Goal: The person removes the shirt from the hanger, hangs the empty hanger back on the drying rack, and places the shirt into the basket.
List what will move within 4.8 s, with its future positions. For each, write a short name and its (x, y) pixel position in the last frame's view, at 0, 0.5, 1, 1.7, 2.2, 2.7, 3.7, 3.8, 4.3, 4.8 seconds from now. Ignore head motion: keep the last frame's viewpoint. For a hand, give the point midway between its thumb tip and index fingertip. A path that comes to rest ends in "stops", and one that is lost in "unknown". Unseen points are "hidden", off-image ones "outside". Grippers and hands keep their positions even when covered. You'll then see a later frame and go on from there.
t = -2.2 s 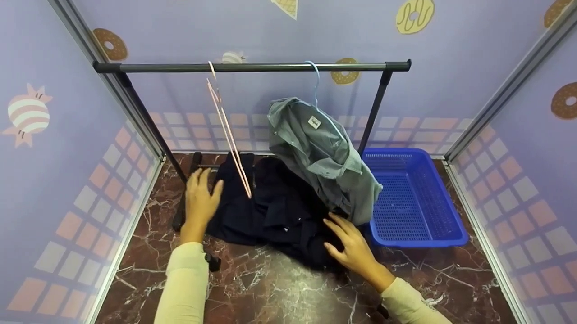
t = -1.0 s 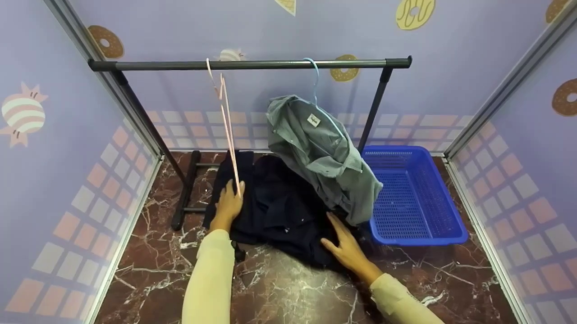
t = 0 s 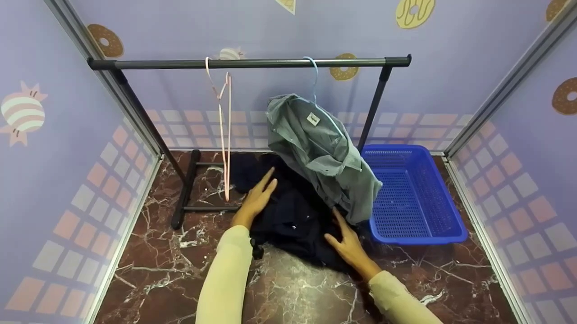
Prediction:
dark navy shirt: (290, 211) (296, 213) (299, 216) (302, 219) (304, 221) (310, 218) (364, 206) (370, 205) (407, 205) (428, 210)
left hand: (272, 171) (287, 181) (291, 189) (292, 193) (296, 196) (306, 195) (361, 183) (370, 183) (407, 182) (439, 182)
right hand: (326, 218) (328, 216) (328, 211) (316, 202) (313, 199) (320, 198) (382, 185) (392, 184) (432, 179) (468, 175)

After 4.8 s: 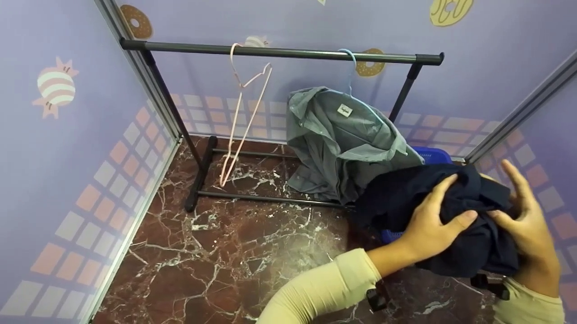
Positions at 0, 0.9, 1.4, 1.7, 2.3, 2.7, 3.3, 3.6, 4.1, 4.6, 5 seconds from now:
dark navy shirt: (446, 216) (451, 206) (432, 204) (429, 206) (427, 206) (423, 207) (422, 205) (422, 204) (423, 220) (424, 226) (422, 228)
blue plastic basket: (429, 196) (429, 196) (429, 196) (429, 196) (429, 196) (429, 196) (429, 196) (429, 197) (433, 210) stops
left hand: (461, 188) (447, 167) (419, 182) (413, 190) (416, 203) (409, 208) (401, 221) (399, 224) (404, 236) (401, 241) (393, 235)
right hand: (492, 184) (474, 168) (436, 173) (436, 181) (437, 186) (410, 182) (399, 197) (399, 200) (405, 212) (407, 195) (394, 190)

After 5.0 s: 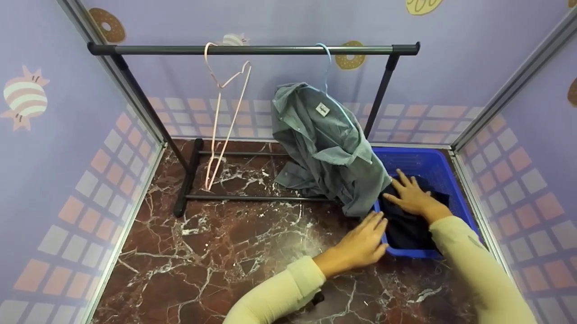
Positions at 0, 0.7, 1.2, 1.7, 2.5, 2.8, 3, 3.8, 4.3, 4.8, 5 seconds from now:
gray-green collared shirt: (328, 150) (328, 150) (328, 150) (328, 150) (327, 151) (327, 151) (326, 151) (327, 151) (326, 148) (329, 157) (326, 164)
light blue hanger: (329, 102) (329, 102) (329, 102) (329, 102) (330, 102) (329, 103) (329, 103) (327, 106) (328, 103) (328, 122) (325, 134)
left hand: (383, 227) (350, 207) (308, 167) (283, 143) (272, 125) (271, 123) (271, 122) (270, 112) (272, 102) (274, 104) (278, 116)
right hand: (382, 181) (377, 184) (391, 156) (381, 140) (345, 131) (346, 131) (347, 132) (354, 131) (359, 128) (366, 143) (366, 152)

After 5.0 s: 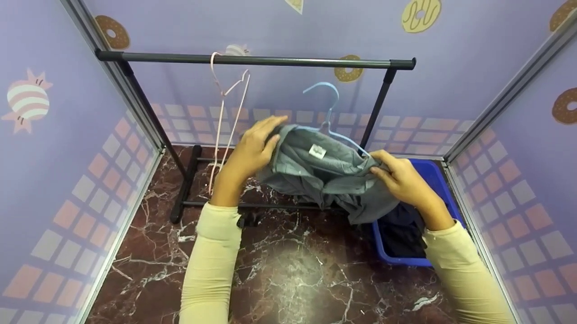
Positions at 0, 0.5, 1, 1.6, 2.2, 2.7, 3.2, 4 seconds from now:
gray-green collared shirt: (325, 173) (321, 189) (319, 197) (317, 201) (319, 200) (319, 200) (316, 200) (314, 198)
light blue hanger: (324, 143) (318, 164) (315, 177) (314, 183) (317, 183) (319, 183) (317, 184) (313, 182)
left hand: (280, 125) (277, 154) (276, 171) (276, 180) (279, 176) (286, 173) (303, 172) (303, 169)
right hand: (364, 162) (360, 173) (352, 180) (353, 183) (358, 185) (359, 186) (355, 189) (350, 186)

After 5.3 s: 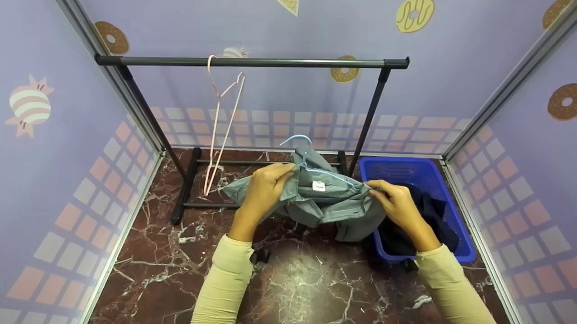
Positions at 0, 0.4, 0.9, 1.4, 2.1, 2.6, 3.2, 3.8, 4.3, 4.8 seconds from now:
gray-green collared shirt: (313, 198) (311, 197) (308, 196) (306, 197) (303, 199) (305, 200) (309, 205) (305, 206) (299, 212) (294, 217)
light blue hanger: (304, 180) (301, 178) (296, 176) (293, 173) (292, 171) (301, 173) (311, 179) (316, 177) (333, 173) (345, 175)
left hand: (292, 166) (289, 164) (285, 162) (282, 158) (281, 156) (290, 158) (300, 163) (295, 162) (282, 165) (271, 171)
right hand: (364, 185) (367, 184) (363, 190) (356, 194) (356, 187) (355, 176) (343, 193) (351, 192) (366, 190) (381, 194)

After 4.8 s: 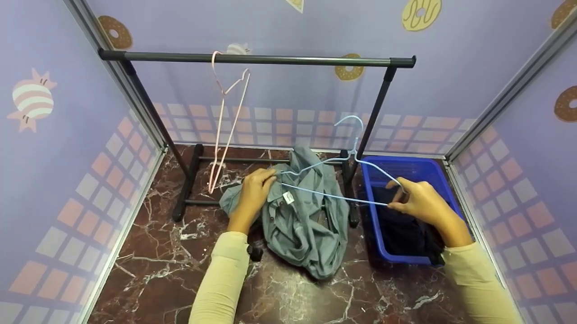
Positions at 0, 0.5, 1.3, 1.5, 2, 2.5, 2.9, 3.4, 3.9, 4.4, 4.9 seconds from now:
light blue hanger: (348, 175) (362, 168) (366, 159) (363, 158) (355, 160) (348, 157) (341, 152) (332, 122) (314, 113) (298, 111) (294, 110)
left hand: (274, 169) (274, 172) (272, 138) (263, 124) (247, 76) (246, 59) (244, 59) (244, 57) stops
right hand: (384, 194) (392, 191) (392, 186) (390, 185) (384, 187) (377, 183) (374, 175) (369, 149) (357, 140) (348, 136) (343, 136)

